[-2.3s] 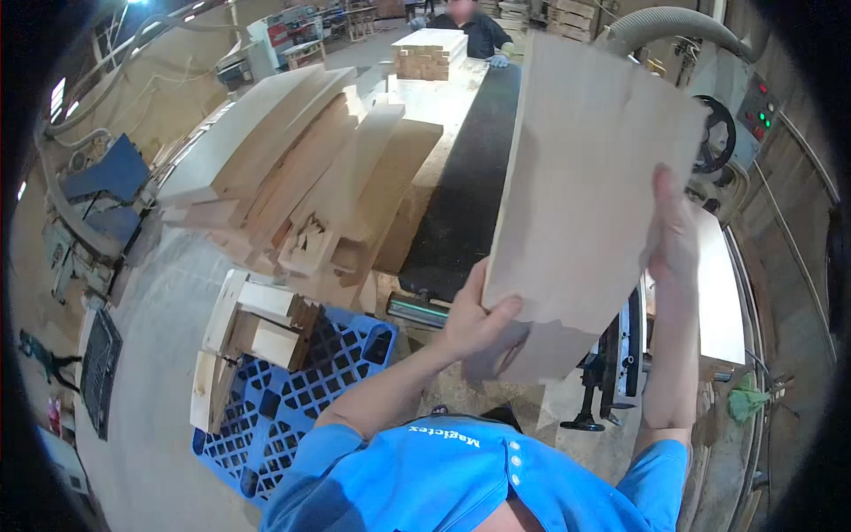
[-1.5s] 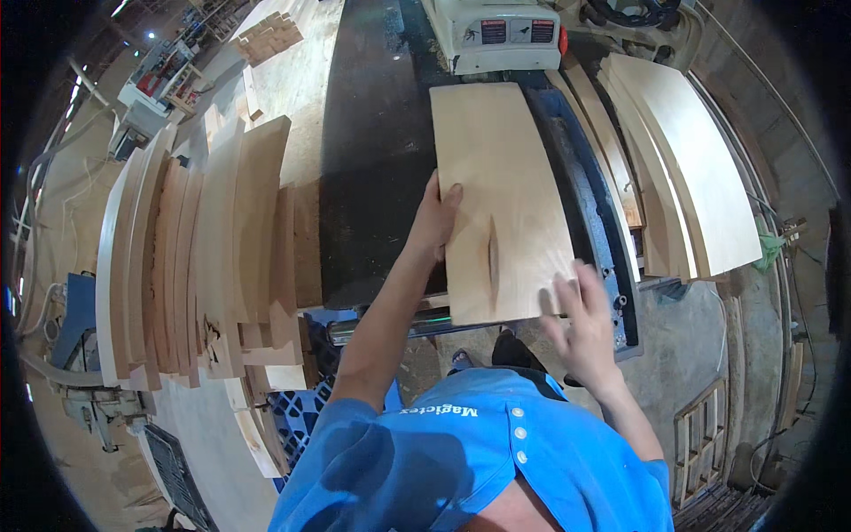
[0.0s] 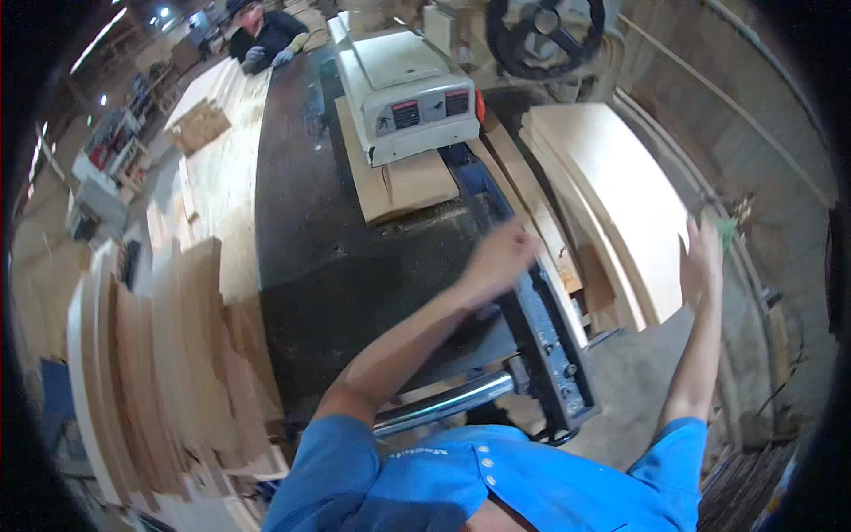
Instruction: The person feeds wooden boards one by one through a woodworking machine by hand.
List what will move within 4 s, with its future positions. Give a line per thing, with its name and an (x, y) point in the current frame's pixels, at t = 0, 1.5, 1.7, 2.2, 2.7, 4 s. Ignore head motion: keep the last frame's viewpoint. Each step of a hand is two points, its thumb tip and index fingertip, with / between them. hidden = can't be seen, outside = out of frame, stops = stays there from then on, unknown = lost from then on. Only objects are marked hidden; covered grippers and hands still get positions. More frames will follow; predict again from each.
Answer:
plain pale wooden board: (622, 193) (415, 293) (419, 261) (376, 191) (349, 141) (349, 141)
wooden board with a round dark knot: hidden (610, 208) (610, 208) (610, 208) (608, 206) (394, 356)
left hand: (529, 247)/(521, 230) (395, 325)/(373, 292) (378, 288)/(358, 258) (336, 193)/(319, 180) (555, 277)/(543, 245) (383, 439)/(352, 394)
right hand: (680, 227)/(683, 223) (457, 394)/(444, 362) (435, 365)/(423, 327) (391, 259)/(384, 227) (657, 223)/(673, 221) (482, 393)/(481, 348)

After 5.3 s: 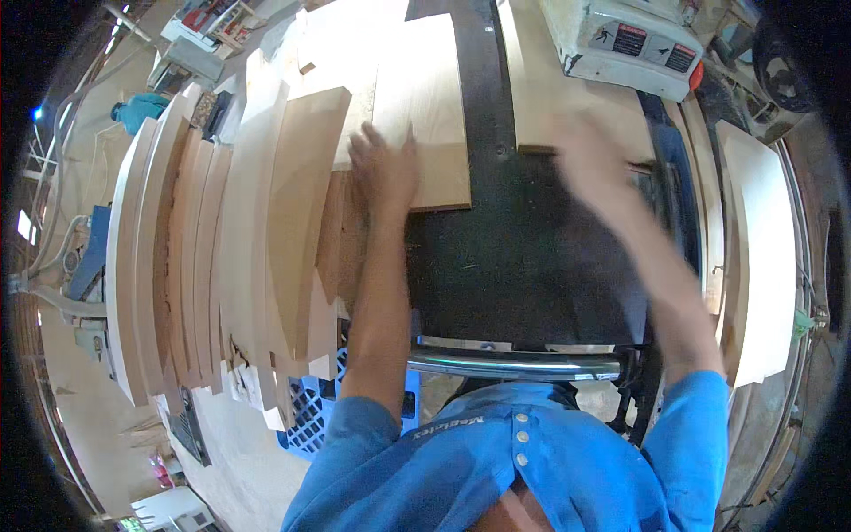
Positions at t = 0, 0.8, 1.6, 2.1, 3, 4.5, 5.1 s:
wooden board with a long dark slit: (420, 113) (602, 261) (601, 128) (578, 81) hidden hidden hidden
plain pale wooden board: (589, 34) (589, 34) (589, 34) (393, 69) (597, 293) (538, 27) (538, 27)
wooden board with a round dark knot: (578, 104) (578, 104) hidden hidden hidden (434, 85) (584, 249)
left hand: (420, 127)/(378, 118) (578, 283)/(555, 227) (580, 119)/(561, 104) (371, 105)/(346, 109) (571, 325)/(553, 272) (435, 110)/(387, 93) (563, 297)/(534, 242)
right hand: (558, 160)/(554, 132) (610, 385)/(613, 354) (632, 213)/(632, 175) (415, 143)/(442, 103) (622, 396)/(628, 365) (482, 125)/(499, 92) (614, 367)/(622, 329)

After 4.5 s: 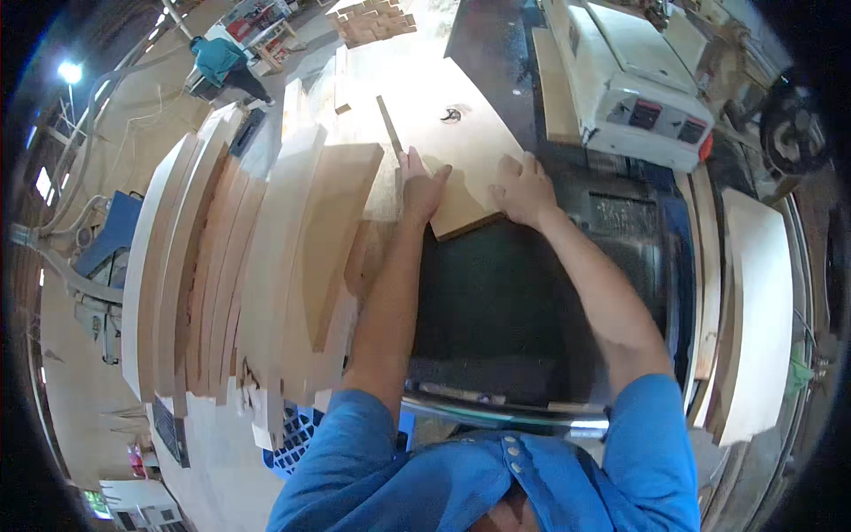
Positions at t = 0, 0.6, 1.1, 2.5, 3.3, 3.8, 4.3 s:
wooden board with a long dark slit: hidden hidden hidden (553, 323) (634, 231) (620, 177) (620, 177)
plain pale wooden board: (556, 93) (556, 93) (556, 93) (556, 93) (556, 93) (432, 143) (526, 261)
wooden board with a round dark knot: (456, 144) (578, 315) (607, 235) hidden hidden hidden hidden
left hand: (454, 169)/(412, 146) (557, 355)/(534, 303) (584, 261)/(557, 213) (549, 363)/(532, 314) (626, 217)/(625, 180) (430, 177)/(399, 170) (504, 315)/(476, 280)
right hand: (496, 188)/(516, 156) (601, 422)/(610, 387) (635, 335)/(637, 305) (560, 449)/(571, 415) (639, 310)/(647, 287) (520, 250)/(524, 195) (556, 397)/(575, 331)

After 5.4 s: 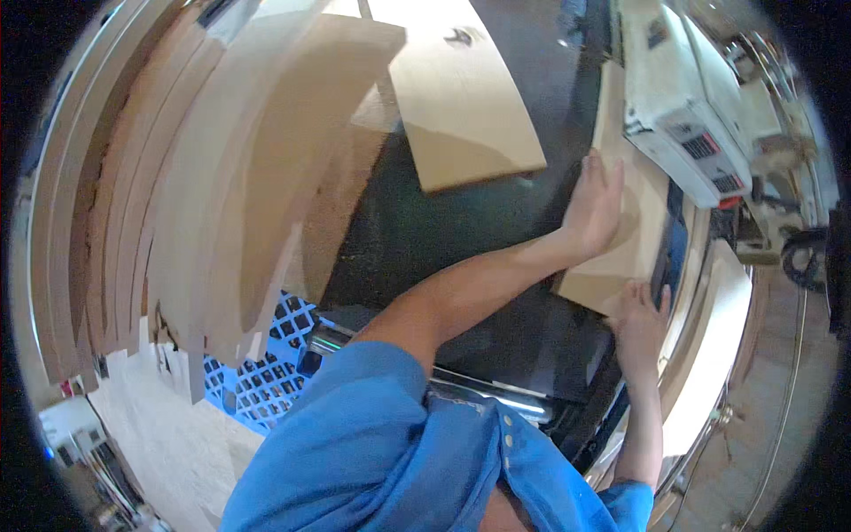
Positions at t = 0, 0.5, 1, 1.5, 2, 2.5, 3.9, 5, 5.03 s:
wooden board with a long dark slit: (640, 183) (640, 183) (640, 183) (640, 183) (640, 183) (504, 76) (626, 216) hidden hidden
plain pale wooden board: (630, 210) (624, 155) (624, 155) (624, 155) (624, 155) (624, 155) (624, 155) (570, 323) (574, 322)
wooden board with a round dark knot: (459, 80) (451, 90) (513, 242) (600, 270) (620, 202) (628, 153) hidden hidden hidden
left hand: (610, 196)/(610, 161) (467, 127)/(418, 93) (492, 311)/(477, 260) (561, 309)/(571, 265) (605, 194)/(612, 158) (469, 154)/(457, 126) (623, 216)/(610, 180) (529, 339)/(522, 276) (538, 337)/(531, 275)
right hand: (612, 319)/(633, 283) (506, 131)/(521, 98) (504, 387)/(542, 333) (581, 388)/(592, 360) (622, 283)/(632, 252) (510, 170)/(548, 124) (612, 310)/(628, 275) (535, 431)/(555, 411) (542, 430)/(560, 410)

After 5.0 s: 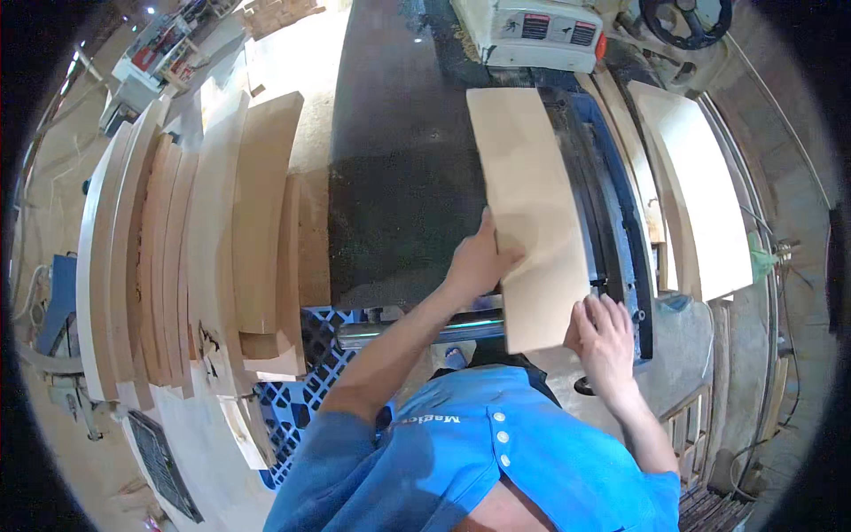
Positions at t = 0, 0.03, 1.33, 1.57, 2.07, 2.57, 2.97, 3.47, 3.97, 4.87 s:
wooden board with a long dark slit: hidden hidden hidden hidden hidden (401, 128) (401, 128) (401, 128) (401, 128) (519, 204)
plain pale wooden board: (532, 213) (535, 212) (360, 120) stops
wooden board with a round dark knot: hidden hidden (354, 133) (428, 155) (638, 190) (530, 222) (542, 217) (544, 152) (520, 95) hidden
left hand: (516, 252)/(482, 211) (523, 247)/(490, 207) (394, 192)/(355, 175) (466, 255)/(431, 206) (559, 240)/(526, 147) (511, 214)/(476, 176) (537, 261)/(496, 216) (541, 184)/(502, 155) (479, 220)/(462, 184) (541, 263)/(498, 215)
right hand: (579, 336)/(581, 304) (584, 331)/(585, 299) (409, 174)/(423, 139) (523, 190)/(517, 161) unknown

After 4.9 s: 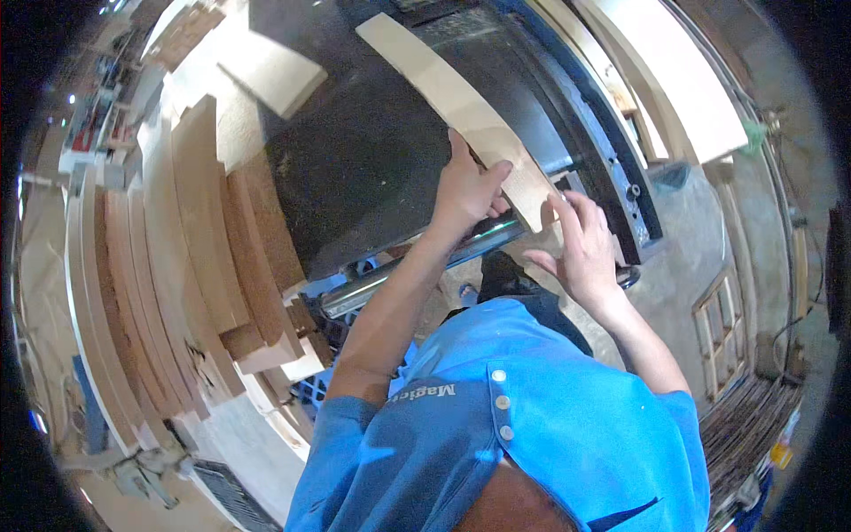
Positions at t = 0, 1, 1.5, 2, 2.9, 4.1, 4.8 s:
wooden board with a long dark slit: (461, 113) outside (423, 39) (464, 119) (502, 65) hidden hidden
wooden board with a round dark knot: hidden hidden hidden hidden (268, 38) (256, 33) (459, 121)
left hand: (507, 167)/(448, 134) outside outside (401, 47)/(393, 39) (537, 98)/(483, 79) (373, 153)/(351, 138) (496, 174)/(436, 150)
right hand: (537, 250)/(554, 199) (527, 200)/(585, 113) (505, 235)/(523, 168) (506, 231)/(522, 166) (577, 175)/(568, 152) (311, 45)/(302, 15) (542, 267)/(546, 201)

